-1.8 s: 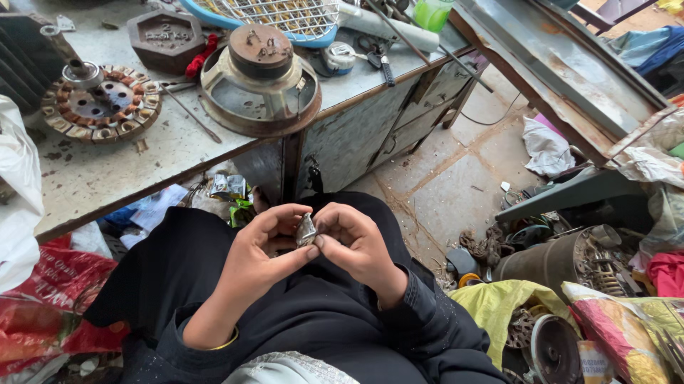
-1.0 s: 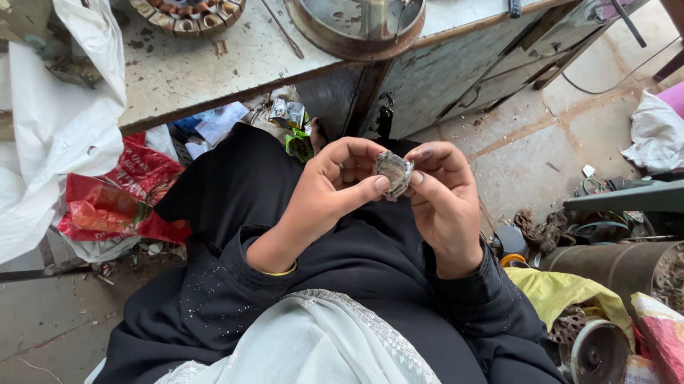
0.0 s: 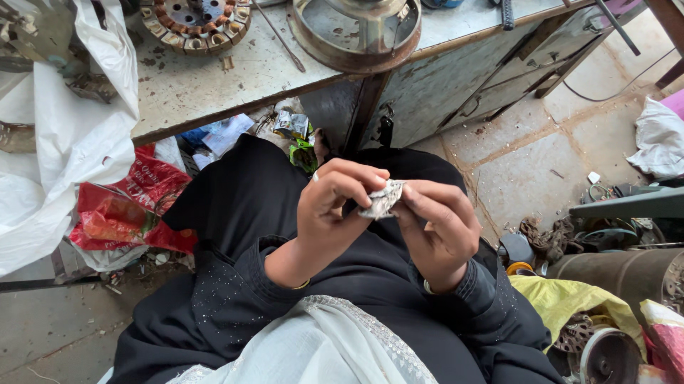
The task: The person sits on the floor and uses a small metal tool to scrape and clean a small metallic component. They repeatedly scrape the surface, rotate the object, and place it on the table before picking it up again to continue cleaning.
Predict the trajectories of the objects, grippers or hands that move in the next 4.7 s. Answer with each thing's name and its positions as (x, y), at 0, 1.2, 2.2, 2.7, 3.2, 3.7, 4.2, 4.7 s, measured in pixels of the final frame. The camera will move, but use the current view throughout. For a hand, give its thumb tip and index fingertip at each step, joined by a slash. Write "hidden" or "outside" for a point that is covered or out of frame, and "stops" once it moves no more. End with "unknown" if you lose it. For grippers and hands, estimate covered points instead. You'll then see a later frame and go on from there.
small metal component: (383, 199) (390, 193) (384, 189) (384, 182) (384, 182) (381, 185) (379, 193) (377, 181)
left hand: (383, 206)/(366, 201) (379, 195)/(375, 179) (383, 196)/(379, 180) (387, 196)/(385, 174) (386, 196)/(382, 181) (387, 202)/(385, 179) (379, 198)/(383, 185) (381, 191)/(380, 174)
right hand: (393, 202)/(409, 190) (403, 201)/(396, 191) (416, 181)/(416, 176) (400, 179)/(405, 170) (397, 177)/(403, 171) (396, 182)/(399, 167) (392, 189)/(397, 171) (393, 179)/(395, 168)

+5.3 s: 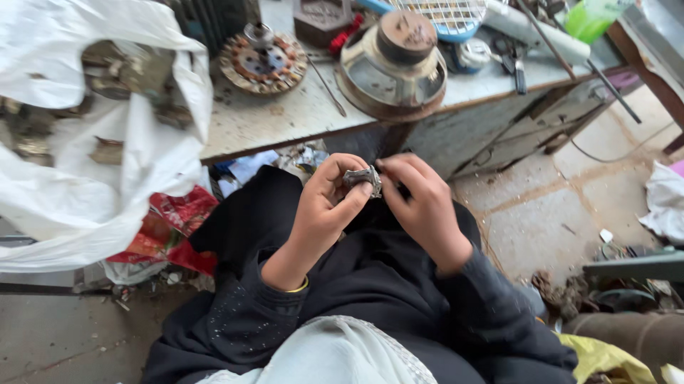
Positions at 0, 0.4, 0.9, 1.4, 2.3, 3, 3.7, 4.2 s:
small metal component: (364, 180) (326, 160) (315, 146) (342, 161) (374, 201) (382, 207) (374, 203) (369, 198)
thin metal scraping tool: (326, 86) (318, 72) (324, 87) (373, 181) (398, 211) (407, 222) (403, 214) (397, 207)
left hand: (368, 187)/(363, 177) (333, 166)/(327, 159) (314, 154)/(308, 133) (340, 166)/(339, 152) (374, 207)/(367, 205) (386, 211)/(377, 208) (380, 210)/(370, 205) (372, 204)/(368, 197)
right hand: (384, 180)/(383, 165) (331, 101)/(322, 86) (346, 105)/(337, 73) (402, 205)/(395, 174) (422, 226)/(408, 204) (419, 234)/(411, 219) (417, 224)/(412, 210) (410, 219)/(407, 203)

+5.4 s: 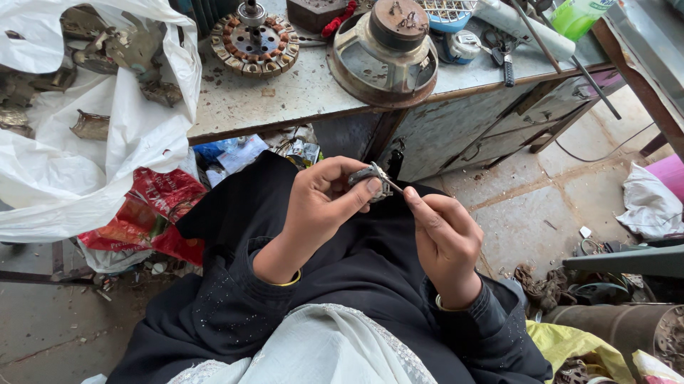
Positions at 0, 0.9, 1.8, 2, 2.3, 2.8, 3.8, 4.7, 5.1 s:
small metal component: (371, 180) (375, 183) (371, 180) (371, 178) (371, 176) (371, 177) (375, 173) (308, 133) (316, 132)
thin metal scraping tool: (401, 190) (399, 194) (397, 195) (395, 191) (391, 186) (390, 183) (400, 190) (360, 164) (324, 75)
left hand: (375, 185)/(377, 176) (382, 189)/(378, 186) (375, 187)/(373, 179) (372, 181)/(371, 172) (374, 182)/(370, 180) (374, 182)/(372, 182) (378, 180)/(378, 170) (313, 130)/(306, 133) (314, 125)/(314, 122)
right hand: (414, 205)/(411, 188) (410, 214)/(407, 195) (407, 214)/(407, 193) (408, 213)/(404, 188) (409, 212)/(398, 185) (411, 208)/(399, 183) (413, 203)/(403, 185) (382, 195)/(366, 163) (342, 89)/(336, 68)

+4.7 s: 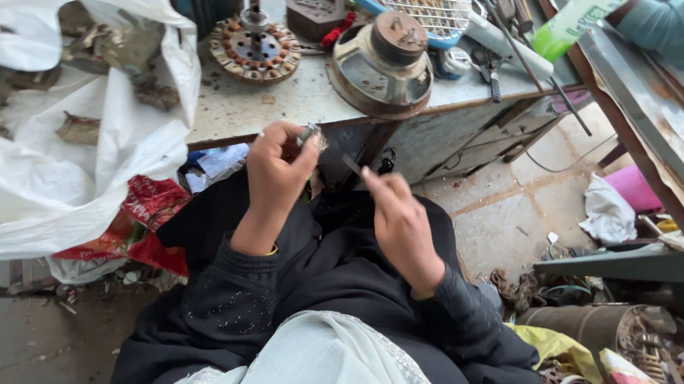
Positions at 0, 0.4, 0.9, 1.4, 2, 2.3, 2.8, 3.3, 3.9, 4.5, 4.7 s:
small metal component: (311, 139) (321, 139) (374, 162) (386, 185) (398, 190) (404, 199) (401, 198) (407, 206) (409, 206) (410, 214) (411, 221)
thin metal scraping tool: (360, 172) (328, 81) stops
left hand: (317, 136)/(309, 139) (320, 132)/(319, 128) (375, 168)/(372, 159) (387, 190)/(386, 179) (400, 203)/(399, 187) (402, 207)/(407, 192) (408, 213)/(401, 197) (410, 220)/(407, 204) (404, 212)/(406, 197) (404, 212)/(408, 201) (408, 219)/(413, 206)
right hand: (382, 202)/(367, 171) (347, 97)/(343, 75) (389, 167)/(395, 150) (407, 183)/(411, 175) (414, 190)/(417, 183) (419, 200)/(422, 194) (411, 204)/(421, 193) (416, 209)/(421, 203) (423, 214)/(421, 203) (425, 223)/(418, 215) (425, 223)/(418, 218)

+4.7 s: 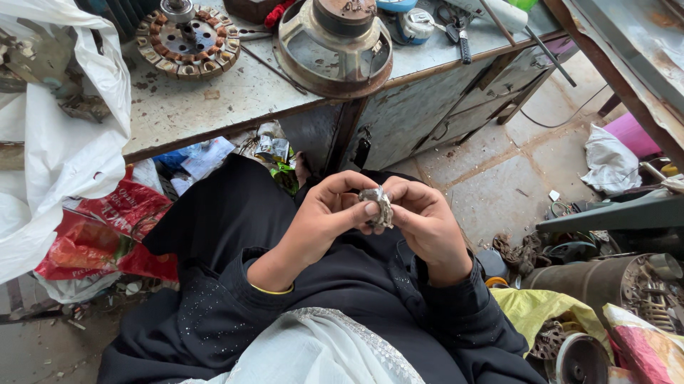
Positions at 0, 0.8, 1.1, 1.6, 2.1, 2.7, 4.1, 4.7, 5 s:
small metal component: (376, 206) (375, 205) (371, 194) (377, 198) (379, 194) (365, 184) (366, 200) (375, 210) (374, 205)
left hand: (371, 205)/(376, 191) (368, 204)/(376, 189) (369, 199)/(369, 184) (373, 202)/(367, 199) (370, 201)/(372, 196) (363, 194)/(356, 181) (360, 193)/(367, 178) (367, 199)/(381, 190) (367, 201)/(371, 187)
right hand: (391, 207)/(383, 202) (393, 200)/(389, 196) (393, 195)/(391, 187) (392, 196)/(397, 192) (391, 196)/(398, 192) (379, 193)/(386, 181) (383, 210)/(378, 193) (387, 206)/(394, 198) (392, 206)/(397, 195)

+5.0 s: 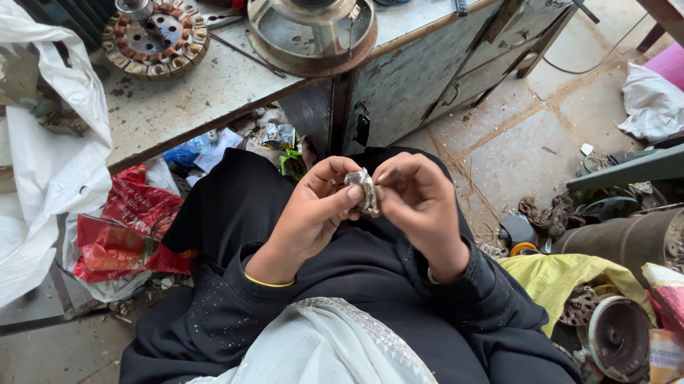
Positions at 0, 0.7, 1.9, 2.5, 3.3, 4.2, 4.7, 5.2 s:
small metal component: (362, 191) (369, 188) (372, 187) (363, 188) (359, 191) (353, 181) stops
left hand: (354, 187)/(359, 172) (363, 192)/(359, 177) (361, 195)/(355, 196) (356, 197)/(344, 198) (358, 200)/(346, 206) (357, 189)/(341, 181) stops
right hand: (381, 190)/(385, 179) (390, 184)/(380, 179) (390, 192)/(392, 183) (374, 209)/(386, 186) (367, 212)/(380, 196) (373, 191)/(383, 176) (368, 182)/(378, 171) (371, 182)/(378, 178)

